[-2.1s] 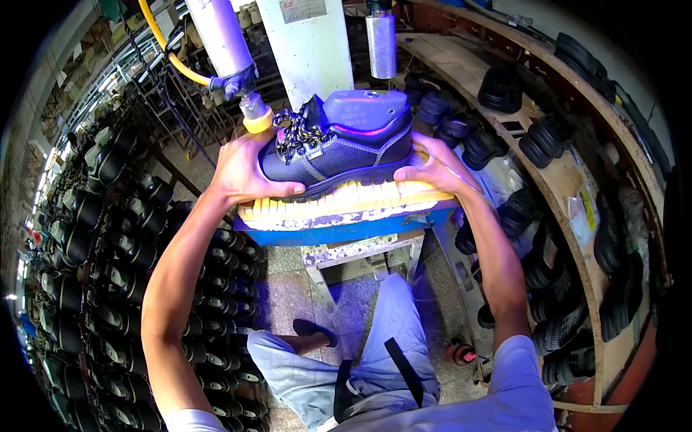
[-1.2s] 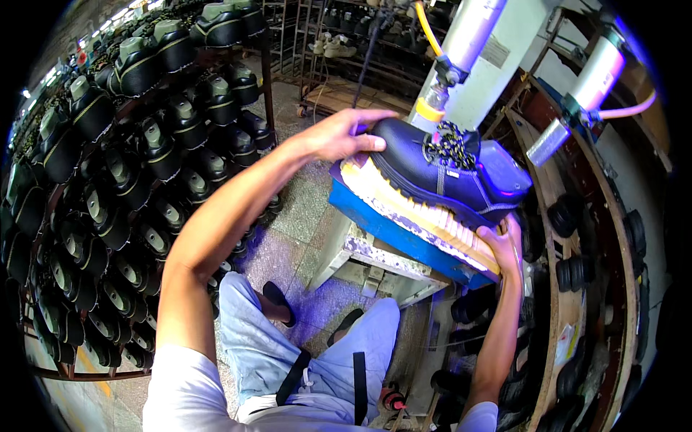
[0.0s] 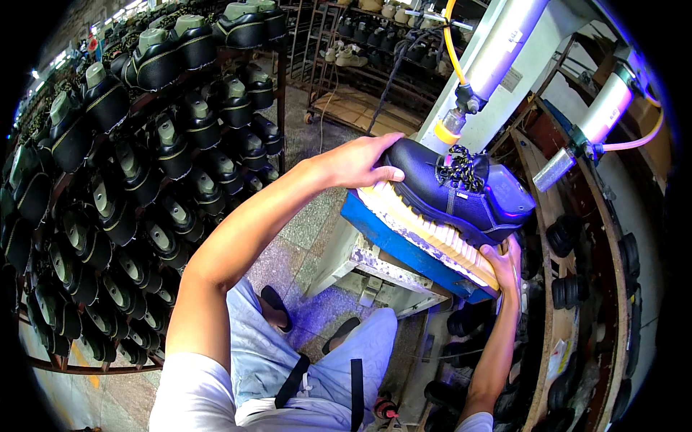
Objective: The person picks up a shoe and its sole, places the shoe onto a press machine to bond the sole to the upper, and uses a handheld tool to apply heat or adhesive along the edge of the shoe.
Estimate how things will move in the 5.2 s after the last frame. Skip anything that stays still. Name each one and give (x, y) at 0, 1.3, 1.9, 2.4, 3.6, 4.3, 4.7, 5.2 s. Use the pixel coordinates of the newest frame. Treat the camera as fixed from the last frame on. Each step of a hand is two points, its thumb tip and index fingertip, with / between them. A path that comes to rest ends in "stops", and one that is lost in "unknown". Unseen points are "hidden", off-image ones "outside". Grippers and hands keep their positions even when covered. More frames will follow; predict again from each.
black shoe upper on a last: (456, 194) (448, 186) (454, 193) (453, 192) (444, 187) (445, 239) (454, 239) (441, 232)
black rubber sole: (441, 219) (432, 213) (437, 218) (437, 215) (430, 213) (425, 266) (430, 266) (419, 258)
blue-tipped pen tool with clear tube: hidden (513, 278) (511, 280) (504, 280) (521, 261) (483, 320) (468, 313) (452, 302)
blue and yellow rotating press platform: (419, 240) (419, 240) (419, 240) (419, 240) (419, 240) (402, 270) (406, 274) (396, 260)
left hand: (402, 177)/(404, 135) (393, 162)/(403, 131) (393, 161)/(402, 129) (377, 174)/(412, 131) (381, 188)/(401, 142) (425, 335)/(444, 330) (440, 350)/(450, 338) (419, 330)/(423, 319)
right hand: (480, 246)/(490, 226) (499, 232)/(498, 215) (492, 234)/(491, 219) (490, 234)/(491, 216) (531, 230)/(531, 213) (500, 345)/(487, 317) (480, 336)/(470, 315) (459, 313)/(449, 296)

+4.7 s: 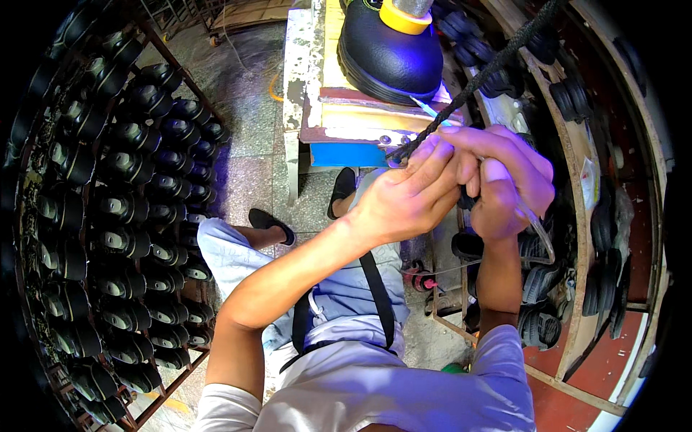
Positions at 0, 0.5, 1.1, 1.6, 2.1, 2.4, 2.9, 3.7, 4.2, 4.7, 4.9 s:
black shoe upper on a last: (391, 45) (359, 36) (370, 13) (411, 20) (399, 17) (458, 31) (395, 21) (381, 22) (393, 3) outside outside
black rubber sole: (376, 91) (343, 81) (357, 30) (391, 53) (393, 34) (458, 48) (386, 49) (365, 53) (385, 54) (379, 34) (410, 34)
blue-tipped pen tool with clear tube: (452, 124) (417, 113) (425, 58) (452, 99) (380, 65) (423, 72) (512, 116) (556, 162) (480, 166) (455, 192) (444, 202)
blue and yellow rotating press platform: (362, 121) (337, 107) (336, 71) (395, 104) (344, 74) (359, 70) (367, 83) (348, 82) (367, 102) (370, 75) (368, 77)
left hand: (442, 198)/(448, 177) (397, 179)/(394, 160) (275, 67)/(227, 49) (355, 108)/(343, 82) (225, 75)/(240, 55) (228, 54)/(236, 40) (231, 23)/(246, 18) (231, 27)/(235, 16) (330, 48)/outside outside outside
right hand: (488, 156)/(457, 128) (437, 127)/(406, 106) (419, 52)/(405, 36) (449, 104)/(435, 79) (380, 65)/(362, 45) (418, 62)/(407, 40) (507, 116)/(500, 95) (573, 164)/(548, 121) (419, 71)/(433, 49) (414, 52)/(426, 15) (407, 53)/(424, 17)

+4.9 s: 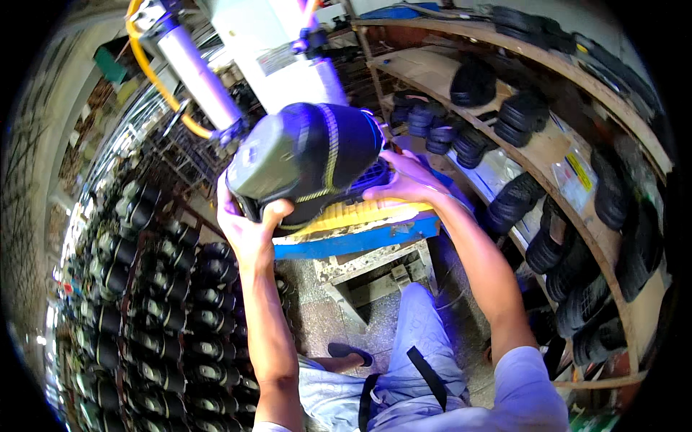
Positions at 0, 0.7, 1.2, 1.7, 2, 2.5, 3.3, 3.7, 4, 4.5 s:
black shoe upper on a last: (303, 162) (327, 352) (325, 367) (314, 348) (294, 369) (330, 420) (302, 423) hidden hidden hidden
black shoe upper on a last: hidden hidden hidden hidden hidden hidden hidden hidden (302, 376) (322, 349)
black rubber sole: (362, 186) (301, 218) stops
blue-tipped pen tool with clear tube: (434, 297) (416, 334) (387, 349) (375, 349) (368, 348) (378, 321) (351, 320) (346, 316) (337, 326) (316, 311)
left hand: (293, 205)/(250, 165) (301, 335)/(293, 324) (283, 351)/(271, 326) (297, 354)/(298, 351) (287, 380)/(275, 370) (328, 419)/(321, 424) (293, 419)/(285, 421) (286, 365)/(284, 375) (298, 379)/(302, 385) (317, 397)/(274, 369)
right hand: (367, 201)/(372, 157) (366, 324)/(353, 332) (333, 354)/(325, 352) (319, 352)/(327, 326) (323, 351)/(320, 334) (345, 315)/(344, 310) (329, 315)/(333, 316) (332, 310)/(337, 310) (328, 325)/(331, 328) (350, 367)/(338, 357)

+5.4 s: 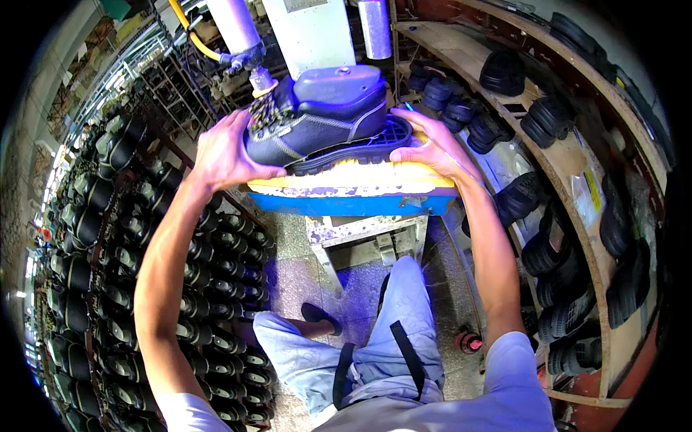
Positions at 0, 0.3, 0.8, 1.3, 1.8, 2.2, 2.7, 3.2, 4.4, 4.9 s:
black shoe upper on a last: (319, 117) (339, 121) (336, 122) (331, 124) (339, 121) (341, 120) (347, 119) (338, 121) stops
black rubber sole: (357, 151) (351, 159) (345, 158) (344, 158) (353, 155) (354, 156) (361, 153) (347, 159) stops
blue-tipped pen tool with clear tube: (432, 135) (452, 150) (456, 149) (457, 142) (456, 144) (461, 150) (463, 149) (459, 158) (456, 152) (452, 153)
left hand: (278, 173)/(252, 112) (295, 168)/(271, 107) (290, 161)/(278, 112) (265, 157)/(270, 114) (300, 170)/(280, 117) (312, 166)/(285, 119) (316, 161)/(291, 116) (298, 155)/(286, 118) (265, 141)/(262, 112) (272, 156)/(266, 108)
right hand: (392, 160)/(390, 113) (395, 157)/(392, 109) (396, 154)/(396, 114) (401, 150)/(399, 117) (400, 151)/(399, 118) (400, 153)/(397, 118) (402, 152)/(400, 118) (401, 154)/(402, 122) (404, 129)/(403, 114) (402, 133)/(402, 118)

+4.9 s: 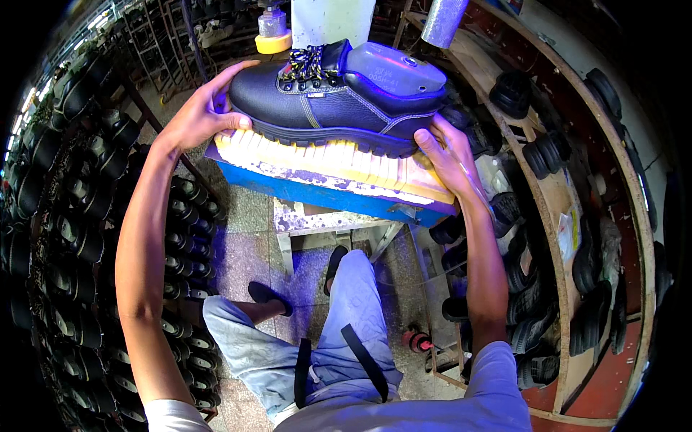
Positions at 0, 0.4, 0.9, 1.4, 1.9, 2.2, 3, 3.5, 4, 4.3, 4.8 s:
black shoe upper on a last: (337, 97) (338, 99) (334, 102) (310, 144) (374, 149) (381, 141) (366, 169) (354, 169) (336, 115) (343, 96) (349, 101)
black rubber sole: (333, 138) (333, 139) (331, 141) (307, 209) (360, 211) (360, 191) (354, 224) (346, 223) (342, 163) (345, 139) (347, 142)
blue-tipped pen tool with clear tube: (460, 164) (463, 168) (479, 118) (462, 214) (476, 234) (471, 205) (492, 253) (471, 249) (471, 147) (453, 143) (450, 158)
blue and yellow rotating press platform: (330, 178) (330, 178) (330, 178) (310, 204) (340, 214) (333, 190) (361, 236) (351, 240) (338, 186) (336, 180) (336, 180)
left hand: (251, 123)/(257, 63) (249, 123)/(255, 66) (245, 130)/(251, 71) (326, 272)/(314, 246) (400, 298)/(411, 284) (413, 258)/(414, 219) (369, 255)/(357, 249) (340, 229)/(312, 222) (277, 178)/(242, 126) (292, 153)/(269, 75) (299, 141)/(270, 88)
right hand: (413, 130)/(411, 112) (414, 131)/(410, 114) (462, 59)/(436, 57) (457, 181)/(444, 169) (474, 222)/(465, 206) (482, 206)/(468, 181) (503, 271)/(494, 231) (489, 256)/(465, 232) (436, 139)/(440, 114) (394, 142)/(392, 98) (396, 153)/(401, 106)

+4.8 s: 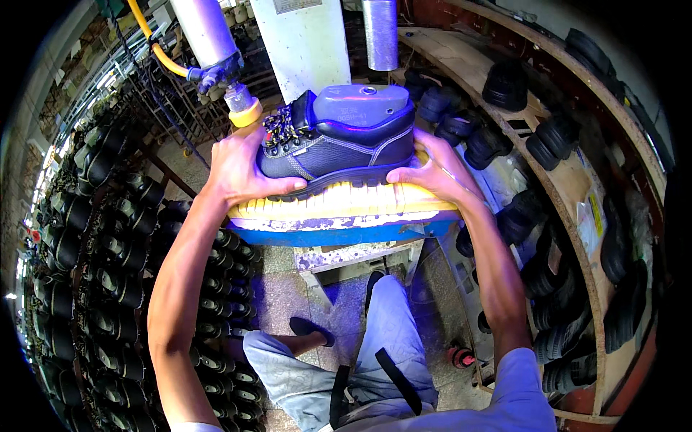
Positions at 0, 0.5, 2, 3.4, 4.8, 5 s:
black shoe upper on a last: (335, 140) (322, 140) (297, 191) (301, 184) (375, 164) (406, 157)
black rubber sole: (341, 179) (326, 180) (313, 220) (310, 203) (359, 173) (365, 165)
blue-tipped pen tool with clear tube: (448, 173) (454, 159) (443, 242) (346, 217) (364, 214) (399, 206)
blue and yellow rotating press platform: (344, 216) (344, 216) (344, 226) (332, 215) (350, 202) (357, 200)
left hand: (299, 185)/(266, 139) (263, 173)/(247, 133) (283, 260)/(253, 235) (286, 248)/(242, 245) (238, 221)/(239, 200) (232, 220)/(239, 199)
right hand: (392, 179)/(390, 131) (405, 140)/(398, 125) (455, 242)/(445, 234) (346, 220)/(331, 206) (360, 209)/(345, 196) (393, 206)/(383, 190)

